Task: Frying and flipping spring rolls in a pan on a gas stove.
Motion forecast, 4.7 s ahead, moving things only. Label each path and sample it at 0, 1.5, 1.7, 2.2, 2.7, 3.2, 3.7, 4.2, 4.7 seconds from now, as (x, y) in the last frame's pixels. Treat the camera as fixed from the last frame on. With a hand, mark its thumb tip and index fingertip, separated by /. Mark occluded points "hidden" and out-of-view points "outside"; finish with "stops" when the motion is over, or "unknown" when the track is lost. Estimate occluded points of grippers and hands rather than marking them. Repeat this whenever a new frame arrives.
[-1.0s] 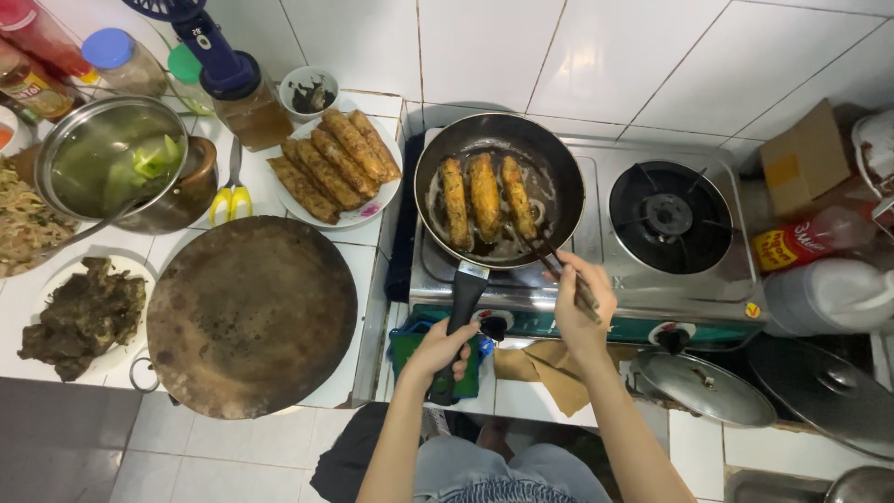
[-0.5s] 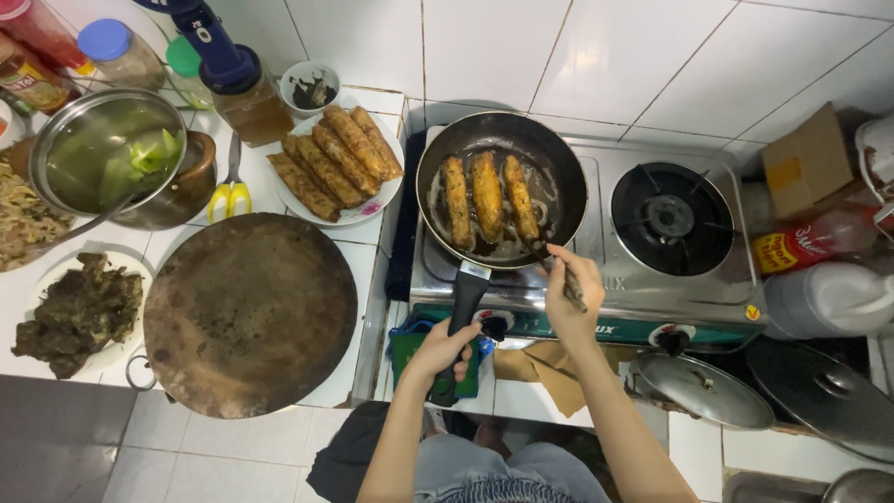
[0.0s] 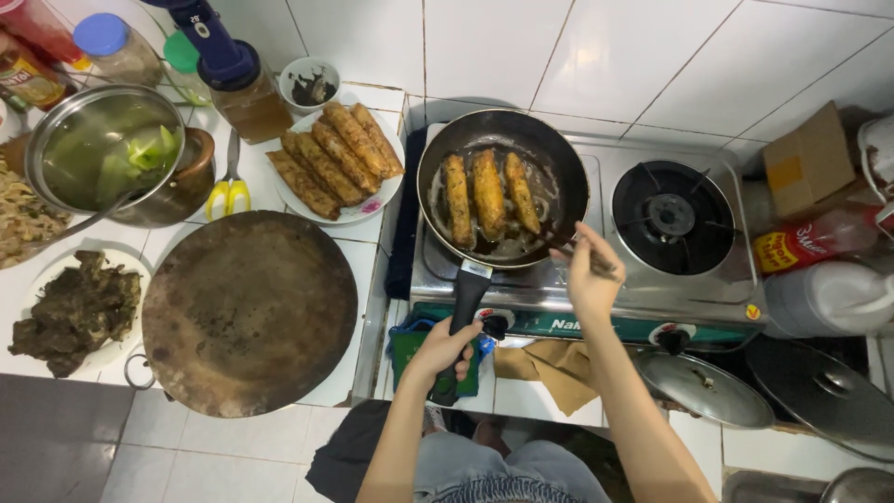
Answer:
dark wooden chopsticks: (577, 251) (544, 272) (569, 255) (586, 232) (576, 247) (569, 246) (502, 276) (516, 260) (559, 240)
right hand: (577, 238)/(573, 222) (544, 287)/(524, 251) (556, 254)/(545, 240) (600, 218)/(588, 208) (581, 236)/(571, 223) (576, 236)/(569, 222) (494, 263)/(483, 244) (504, 251)/(494, 230) (579, 232)/(571, 220)

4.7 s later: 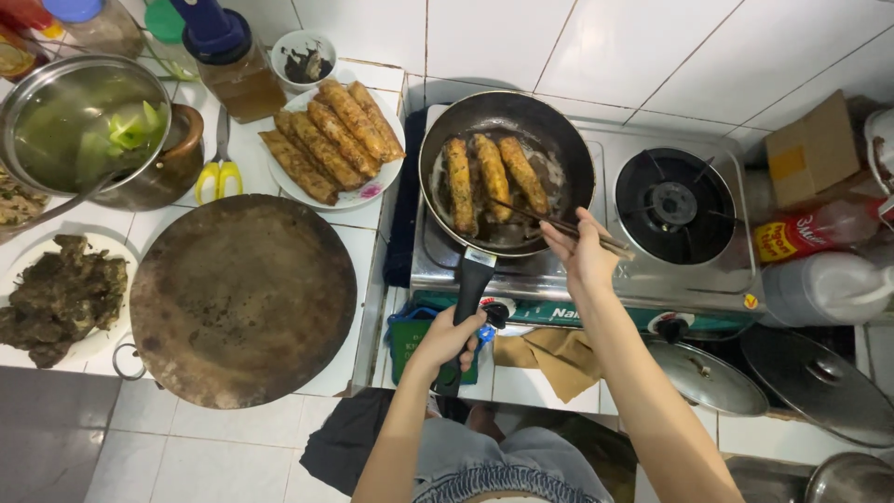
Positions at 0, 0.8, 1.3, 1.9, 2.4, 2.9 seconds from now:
dark wooden chopsticks: (563, 226) (554, 245) (505, 237) (518, 249) (540, 239) (583, 256)
right hand: (585, 219)/(576, 206) (561, 235)/(554, 222) (498, 225)/(491, 209) (515, 233)/(509, 220) (553, 228)/(547, 216) (599, 246)/(589, 236)

